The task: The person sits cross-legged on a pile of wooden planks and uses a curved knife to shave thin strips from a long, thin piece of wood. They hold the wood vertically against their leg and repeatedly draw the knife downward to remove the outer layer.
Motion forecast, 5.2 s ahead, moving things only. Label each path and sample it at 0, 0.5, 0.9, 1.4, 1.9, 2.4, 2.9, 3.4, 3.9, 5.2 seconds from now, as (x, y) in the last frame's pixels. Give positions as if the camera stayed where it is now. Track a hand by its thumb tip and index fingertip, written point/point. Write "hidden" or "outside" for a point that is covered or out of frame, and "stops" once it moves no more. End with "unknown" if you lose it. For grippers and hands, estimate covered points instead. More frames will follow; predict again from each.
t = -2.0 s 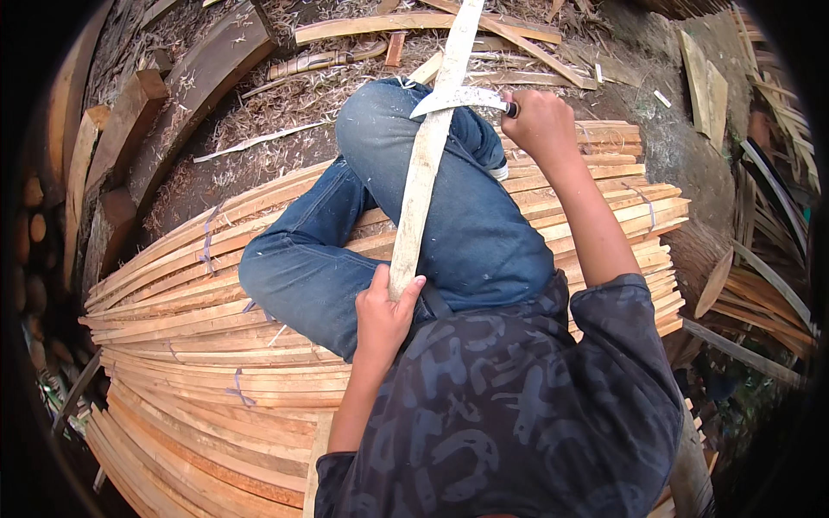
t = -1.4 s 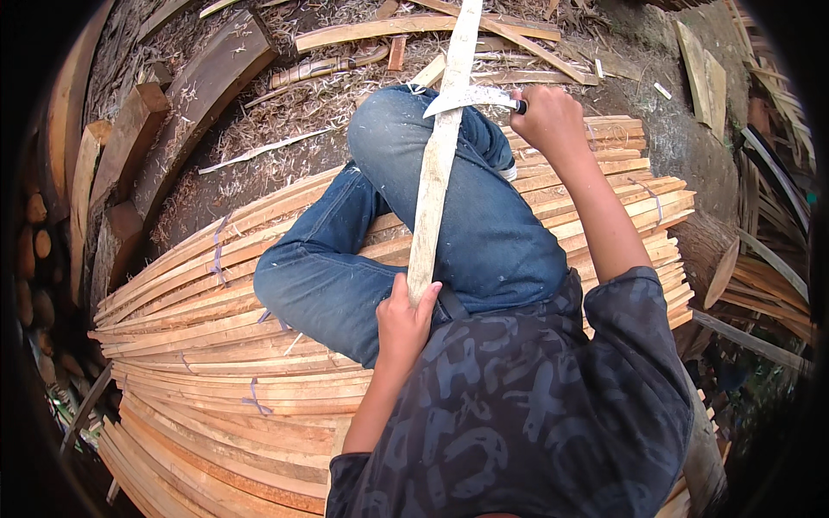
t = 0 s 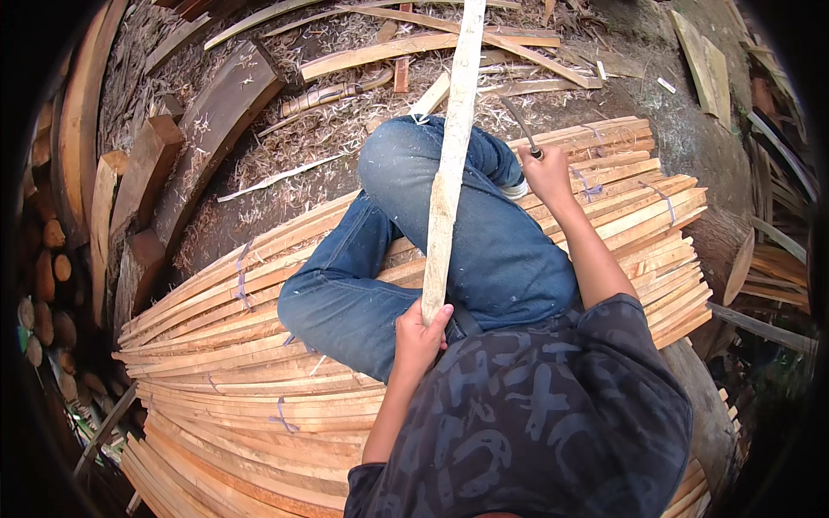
long pale wooden strip: (451, 171) (447, 173) (453, 172) (452, 165) (448, 160) (439, 163) (443, 162) (444, 164) (441, 161) (436, 160)
curved knife with black handle: (525, 129) (523, 61) (508, 98) (495, 35) (476, 78) (480, 40) outside (498, 65) (487, 19) (479, 4)
right hand: (519, 148)/(526, 159) (546, 99)/(556, 99) (527, 114)/(530, 110) (520, 61)/(530, 57) (510, 88)/(520, 86) (506, 66)/(515, 66) (537, 18)/(545, 23) (515, 80)/(533, 91) (521, 38)/(530, 39) (509, 35)/(518, 34)

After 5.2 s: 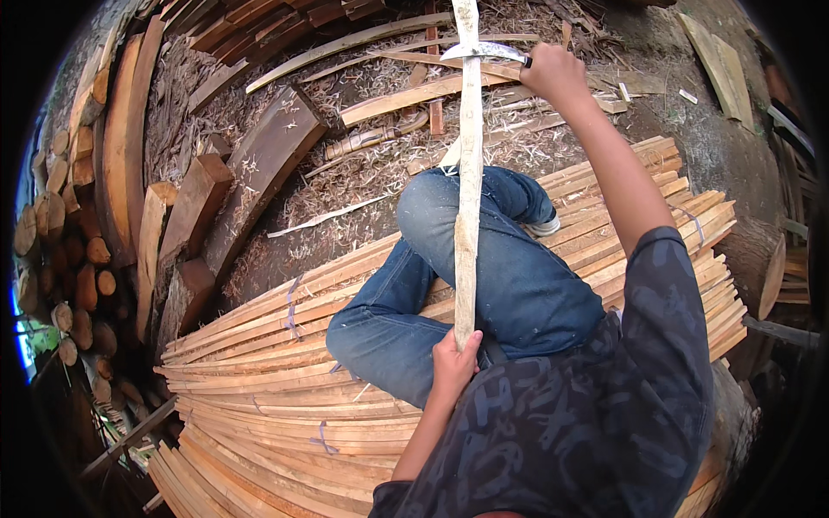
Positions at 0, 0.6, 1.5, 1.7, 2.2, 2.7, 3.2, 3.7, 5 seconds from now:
long pale wooden strip: (469, 205) (468, 206) (460, 201) (465, 198) (452, 202) (447, 199) (442, 201) (457, 199) (491, 251)
curved knife with black handle: (494, 51) (525, 124) (462, 116) (543, 6) (470, 104) (452, 122) (434, 127) (500, 8) (495, 232)
left hand: (478, 330)/(475, 338) (472, 332)/(472, 348) (463, 329)/(466, 351) (464, 328)/(464, 353) (442, 335)/(452, 365) (443, 331)/(456, 363) (441, 329)/(455, 362) (450, 328)/(462, 361) (443, 402)/(429, 411)
right hand: (525, 78)/(533, 76) (514, 135)/(526, 145) (504, 92)/(516, 95) (565, 45)/(575, 48) (499, 112)/(510, 111) (483, 114)/(489, 112) (474, 116)/(483, 116) (519, 46)/(528, 50) (527, 247)/(526, 231)

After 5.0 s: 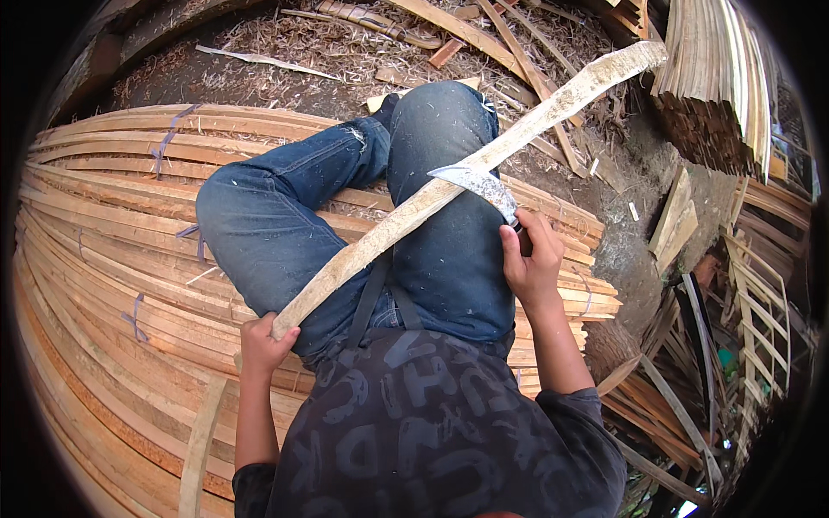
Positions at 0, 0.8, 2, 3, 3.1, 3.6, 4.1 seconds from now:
long pale wooden strip: (434, 197) (449, 205) (440, 189) stops
curved knife with black handle: (487, 188) (553, 160) (566, 147) (520, 162) (532, 154) (554, 140) (496, 167)
left hand: (299, 329)/(276, 332) (303, 328)/(272, 331) (277, 320)/(263, 327) (269, 311)/(250, 330) (270, 307)/(252, 329) (268, 309)/(260, 314) (266, 308)/(255, 320)
right hand: (508, 222)/(518, 209) (579, 210)/(585, 200) (567, 198)/(574, 187) (532, 212)/(543, 197) (542, 201)/(552, 189) (561, 191)/(571, 183) (536, 196)/(546, 185)

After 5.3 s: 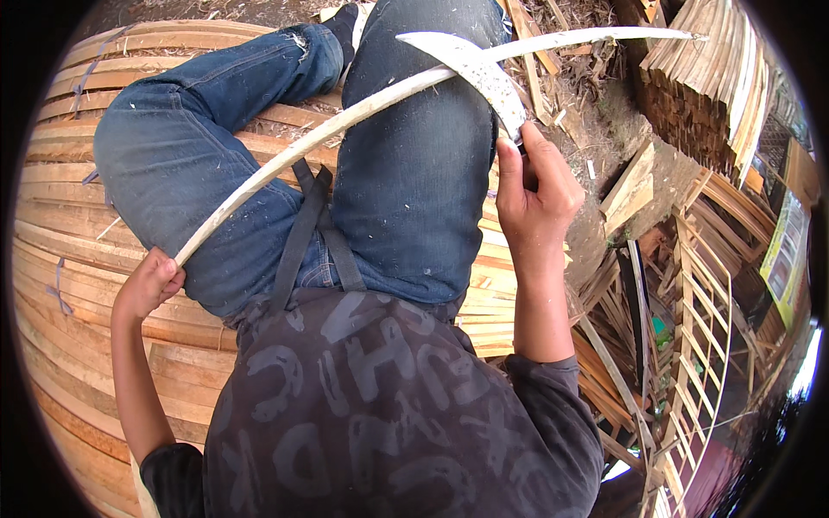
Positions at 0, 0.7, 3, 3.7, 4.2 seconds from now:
long pale wooden strip: hidden (381, 121) (398, 130) (400, 121) (401, 123)
curved knife with black handle: (490, 80) (618, 106) (557, 104) (543, 78) (574, 52)
right hand: (530, 132)/(544, 121) (600, 142)/(591, 137) (549, 133)/(523, 177) (528, 103)/(562, 139) (561, 78)/(568, 119)

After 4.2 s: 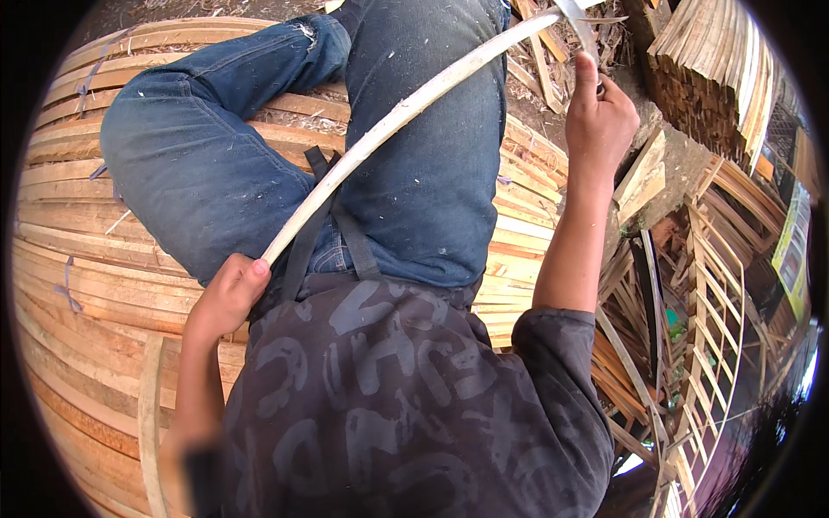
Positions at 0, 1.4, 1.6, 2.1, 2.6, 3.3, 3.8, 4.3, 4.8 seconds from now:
long pale wooden strip: (414, 104) (413, 112) (415, 116) (413, 114) (402, 115) (399, 113) (397, 120) (390, 114) (390, 107)
curved knife with black handle: (583, 31) (599, 44) (601, 45) (612, 51) (594, 55) (655, 52) (537, 95) (536, 44) (489, 65)
left hand: (261, 254)/(242, 298) (281, 275)/(258, 270) (282, 274)/(258, 267) (282, 272)/(260, 264) (273, 270)/(255, 279) (272, 276)/(255, 280) (265, 283)/(260, 292) (275, 284)/(263, 302) (266, 284)/(258, 298)
right hand: (572, 56)/(580, 99) (599, 80)/(600, 84) (597, 74)/(600, 82) (605, 85)/(606, 98) (601, 92)/(606, 99) (646, 86)/(650, 95) (523, 100)/(518, 126) (565, 72)/(572, 73) (515, 91)/(518, 92)

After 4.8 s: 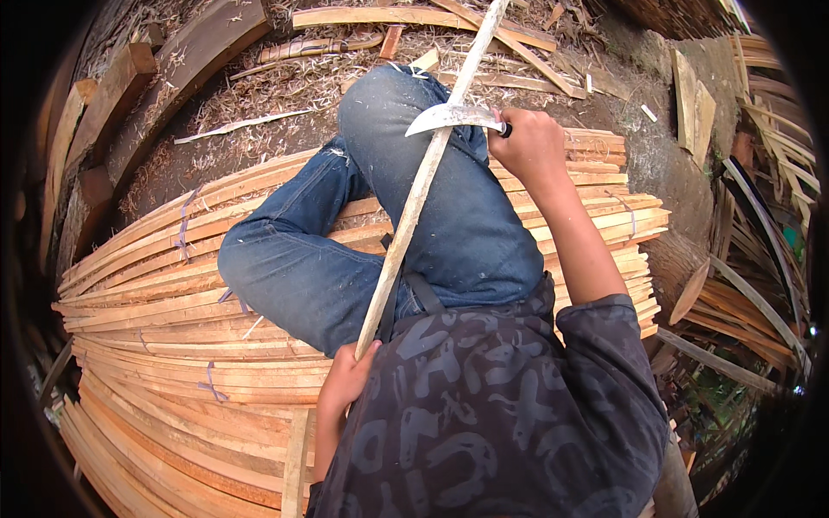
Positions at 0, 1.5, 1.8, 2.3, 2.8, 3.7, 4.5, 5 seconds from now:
long pale wooden strip: (422, 184) (423, 169) (426, 173) (428, 179) (433, 153) (429, 143) (422, 152) (420, 147)
curved knife with black handle: (466, 115) (445, 135) (451, 142) (447, 164) (448, 175) (503, 69) (449, 149) (469, 117)
left hand: (377, 343)/(376, 356) (362, 333)/(351, 340) (365, 333)/(345, 340) (372, 330)/(347, 339) (379, 291)/(361, 308) (394, 289)/(375, 303) stops
right hand: (496, 123)/(502, 121) (472, 140)/(483, 135) (489, 149)/(496, 145) (484, 158)/(498, 164) (485, 171)/(501, 183) (537, 94)/(544, 92) (492, 152)/(494, 145) (506, 134)/(506, 125)

